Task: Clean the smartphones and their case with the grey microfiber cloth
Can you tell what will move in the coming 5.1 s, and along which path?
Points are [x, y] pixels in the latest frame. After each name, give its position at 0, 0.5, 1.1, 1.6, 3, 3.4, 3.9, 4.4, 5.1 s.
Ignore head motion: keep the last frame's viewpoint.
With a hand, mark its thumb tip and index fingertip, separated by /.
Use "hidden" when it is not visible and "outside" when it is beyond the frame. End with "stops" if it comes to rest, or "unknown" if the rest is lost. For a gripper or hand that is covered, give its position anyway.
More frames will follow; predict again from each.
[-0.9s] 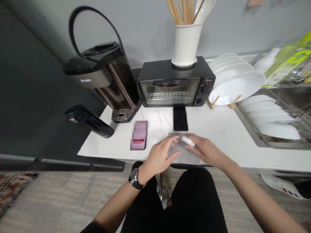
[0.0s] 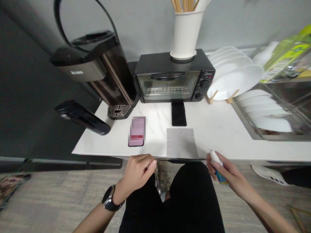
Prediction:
small white spray bottle: [218, 167] [201, 140] hidden hidden [209, 134] [203, 140] [197, 147] [190, 154] [215, 108]
left hand: [153, 159]/[147, 171] [168, 136]/[161, 144] [167, 135]/[160, 143] [168, 136]/[160, 144] [167, 136]/[160, 144] [167, 136]/[160, 143] [167, 135]/[159, 143] [193, 155]/[182, 157] [181, 145]/[181, 132]
right hand: [212, 162]/[208, 165] [196, 144]/[190, 132] [192, 140]/[183, 137] [191, 140]/[183, 135] [204, 135]/[205, 125] [192, 141]/[187, 138] [191, 141]/[186, 138] [194, 158]/[180, 153] [208, 115]/[236, 97]

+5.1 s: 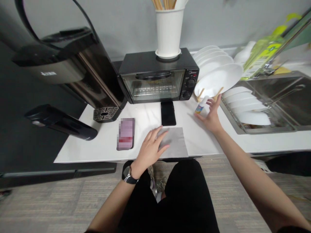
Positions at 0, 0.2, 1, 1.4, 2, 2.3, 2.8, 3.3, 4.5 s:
grey microfiber cloth: [175, 142] [175, 142] [175, 142] [175, 142] [175, 142] [175, 142] [175, 142] [175, 142] [207, 125]
black smartphone: [168, 113] [168, 113] [180, 125] [180, 131] [180, 133] [184, 135] [175, 125] [175, 113] [170, 115]
translucent black-edged phone case: hidden hidden hidden hidden hidden [191, 138] [183, 135] [186, 132] [175, 140]
left hand: [170, 145]/[169, 131] [178, 129]/[177, 117] [173, 133]/[178, 113] [172, 139]/[180, 122] [176, 144]/[176, 120] [181, 148]/[180, 120] [178, 137]/[170, 116] [173, 121]/[176, 108] [169, 151]/[167, 130]
right hand: [196, 113]/[220, 95] [194, 133]/[197, 121] [192, 119]/[187, 112] [191, 117]/[184, 124] [195, 125]/[185, 129] [197, 126]/[186, 128] [196, 126]/[186, 125] [204, 122]/[195, 123] [207, 134]/[206, 135]

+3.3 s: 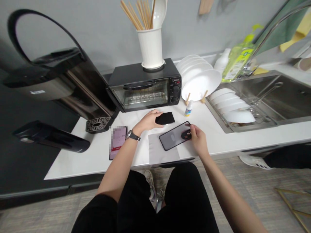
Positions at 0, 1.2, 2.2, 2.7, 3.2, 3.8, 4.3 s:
grey microfiber cloth: [162, 152] [190, 126] [171, 141] [157, 146] [167, 138] [172, 139] [159, 149]
translucent black-edged phone case: [175, 136] [165, 144] [160, 144] [167, 142] [161, 144] [163, 144] [168, 143]
left hand: [163, 126]/[165, 113] [161, 156]/[157, 135] [159, 155]/[153, 130] [156, 154]/[153, 131] [158, 153]/[154, 131] [159, 156]/[155, 131] [158, 156]/[154, 131]
right hand: [190, 124]/[184, 126] [192, 136]/[192, 137] [174, 154]/[172, 141] [151, 166]/[151, 152] [156, 155]/[161, 140] [174, 153]/[174, 140] [157, 167]/[155, 154]

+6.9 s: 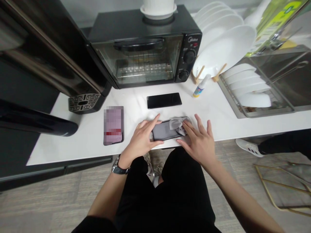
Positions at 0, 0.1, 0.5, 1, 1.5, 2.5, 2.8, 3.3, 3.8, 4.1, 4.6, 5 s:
grey microfiber cloth: [178, 126] [170, 125] [173, 131] [158, 129] [179, 123] [155, 131] [183, 125] [159, 133] [173, 125] [163, 133] [156, 128] [182, 123]
translucent black-edged phone case: [169, 130] [166, 130] [168, 129] [173, 130] [169, 130] [174, 128] [170, 130] [175, 128] [168, 132] [176, 128] [174, 127] [170, 129]
left hand: [163, 143]/[160, 114] [161, 141]/[160, 114] [161, 142]/[159, 113] [157, 139]/[158, 114] [163, 142]/[160, 113] [158, 139]/[156, 113] [163, 142]/[160, 113] [160, 141]/[159, 115] [163, 143]/[160, 115] [162, 143]/[159, 115] [159, 140]/[158, 115] [164, 143]/[161, 114]
right hand: [175, 140]/[180, 123] [159, 144]/[166, 125] [178, 149]/[176, 133] [143, 159]/[151, 133] [168, 141]/[176, 122] [148, 156]/[153, 135] [186, 140]/[186, 128] [157, 154]/[158, 138] [158, 145]/[167, 126] [162, 157]/[163, 138] [146, 154]/[152, 132] [179, 140]/[183, 124]

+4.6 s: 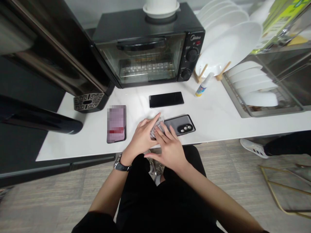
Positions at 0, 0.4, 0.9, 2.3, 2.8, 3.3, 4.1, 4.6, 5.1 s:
grey microfiber cloth: [158, 127] [184, 122] [176, 133] [184, 129] [165, 133] [157, 133] [187, 118] [188, 120] [175, 131]
translucent black-edged phone case: [176, 126] [172, 128] [172, 128] [171, 131] [178, 128] [177, 128] [174, 127] stops
left hand: [161, 138]/[160, 113] [166, 141]/[164, 113] [163, 141]/[163, 114] [166, 143]/[165, 114] [164, 141]/[165, 115] [163, 139]/[164, 114] [169, 140]/[167, 113] [168, 139]/[165, 113] [167, 140]/[164, 112]
right hand: [148, 152]/[154, 131] [182, 139]/[186, 122] [178, 148]/[177, 133] [183, 147]/[184, 131] [160, 157]/[164, 136] [149, 151]/[156, 131] [174, 132]/[181, 118] [183, 136]/[185, 121] [175, 148]/[174, 131]

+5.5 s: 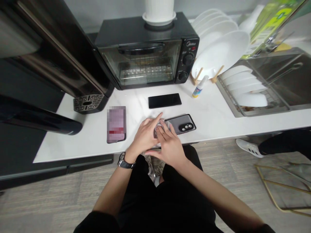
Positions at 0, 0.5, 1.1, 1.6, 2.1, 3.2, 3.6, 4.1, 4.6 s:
grey microfiber cloth: [160, 129] [179, 123] [176, 124] [189, 119] [181, 128] [174, 124] [172, 121] [163, 130] [173, 126]
left hand: [162, 136]/[163, 113] [165, 138]/[165, 113] [165, 137]/[165, 112] [167, 139]/[166, 113] [167, 140]/[167, 114] [166, 138]/[165, 112] stops
right hand: [149, 148]/[157, 128] [165, 139]/[171, 123] [162, 140]/[169, 123] [178, 134]/[184, 119] [183, 142]/[184, 128] [172, 139]/[173, 124] [168, 139]/[170, 125] [166, 142]/[170, 126] [166, 140]/[167, 127]

